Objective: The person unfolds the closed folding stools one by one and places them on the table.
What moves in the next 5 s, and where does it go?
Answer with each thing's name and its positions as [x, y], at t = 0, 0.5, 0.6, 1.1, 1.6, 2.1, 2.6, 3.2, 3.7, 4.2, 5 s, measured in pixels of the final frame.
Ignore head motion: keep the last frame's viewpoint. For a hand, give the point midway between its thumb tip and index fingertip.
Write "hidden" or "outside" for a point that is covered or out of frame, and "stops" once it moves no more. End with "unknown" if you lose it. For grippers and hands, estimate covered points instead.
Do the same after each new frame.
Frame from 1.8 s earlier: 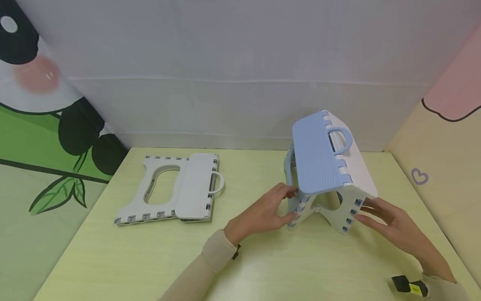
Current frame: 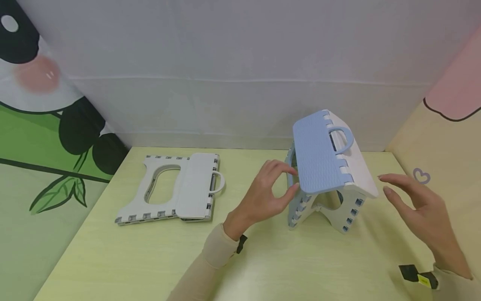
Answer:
left hand: [290, 180] [300, 180] [303, 181] [312, 184] stops
right hand: [375, 185] [373, 184] [371, 184] [362, 186] [355, 188] stops

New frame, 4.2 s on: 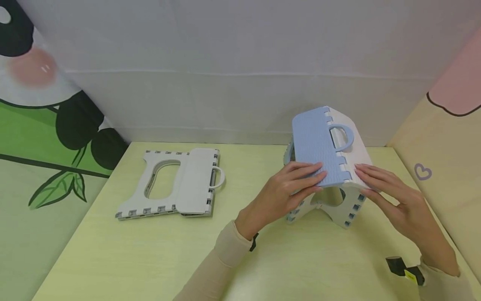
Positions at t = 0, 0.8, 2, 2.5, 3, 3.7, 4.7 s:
blue and white folding stool: [330, 166] [330, 167] [333, 166] [338, 165] stops
left hand: [314, 183] [313, 183] [319, 181] [324, 181] [327, 177] [327, 177] [314, 176]
right hand: [355, 185] [353, 187] [355, 185] [361, 183] stops

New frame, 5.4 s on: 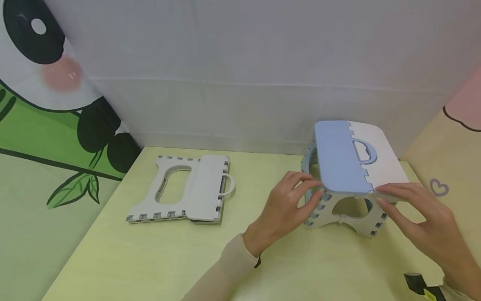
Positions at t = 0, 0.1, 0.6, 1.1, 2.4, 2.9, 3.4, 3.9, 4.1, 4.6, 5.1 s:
left hand: [313, 189] [311, 190] [302, 195] [292, 199] [270, 211] [261, 210] [253, 210] [246, 208] [241, 207] [231, 205] [221, 203]
right hand: [373, 200] [371, 200] [359, 209] [338, 217] [304, 222] [294, 220] [285, 218] [280, 214] [277, 212] [270, 210] [266, 206]

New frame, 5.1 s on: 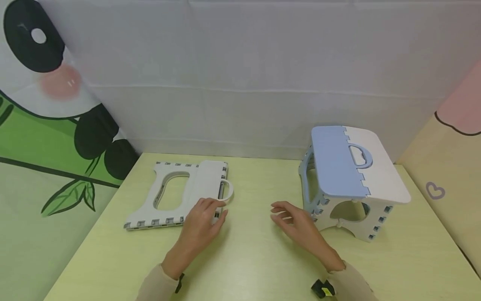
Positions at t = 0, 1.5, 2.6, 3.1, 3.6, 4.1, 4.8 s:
left hand: [219, 208] [197, 207] [180, 207] [172, 208] [169, 210] [165, 212] [166, 216]
right hand: [264, 211] [249, 207] [237, 202] [232, 201] [230, 199] [227, 197] [222, 197]

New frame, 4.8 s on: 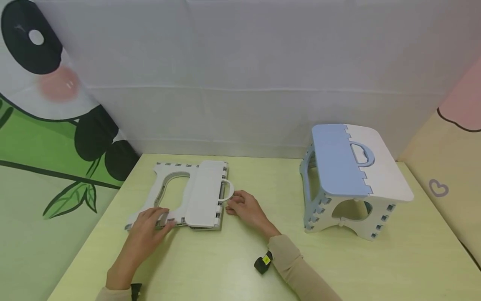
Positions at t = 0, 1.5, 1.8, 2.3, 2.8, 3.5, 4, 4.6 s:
white folding stool: [187, 196] [187, 196] [188, 196] [190, 196] [193, 196] [197, 195] [201, 194] [205, 191]
left hand: [166, 217] [168, 218] [169, 218] [171, 219] [174, 219] [178, 219] [181, 218] [186, 217]
right hand: [223, 197] [223, 193] [224, 193] [226, 192] [229, 192] [234, 189] [237, 186] [241, 181]

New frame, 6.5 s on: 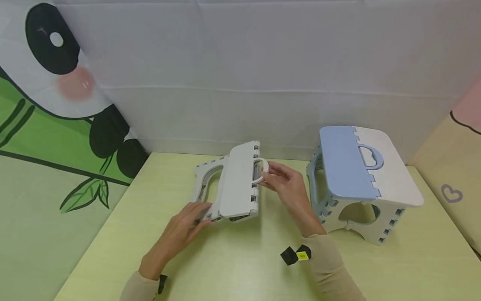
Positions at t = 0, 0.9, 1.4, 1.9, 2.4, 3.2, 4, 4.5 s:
white folding stool: [225, 186] [230, 182] [232, 180] [234, 179] [236, 178] [242, 176] stops
left hand: [206, 213] [211, 212] [213, 211] [217, 212] [219, 211] [225, 210] [228, 211] [231, 210]
right hand: [258, 169] [260, 161] [261, 158] [262, 155] [262, 152] [264, 147] [259, 143] [258, 140]

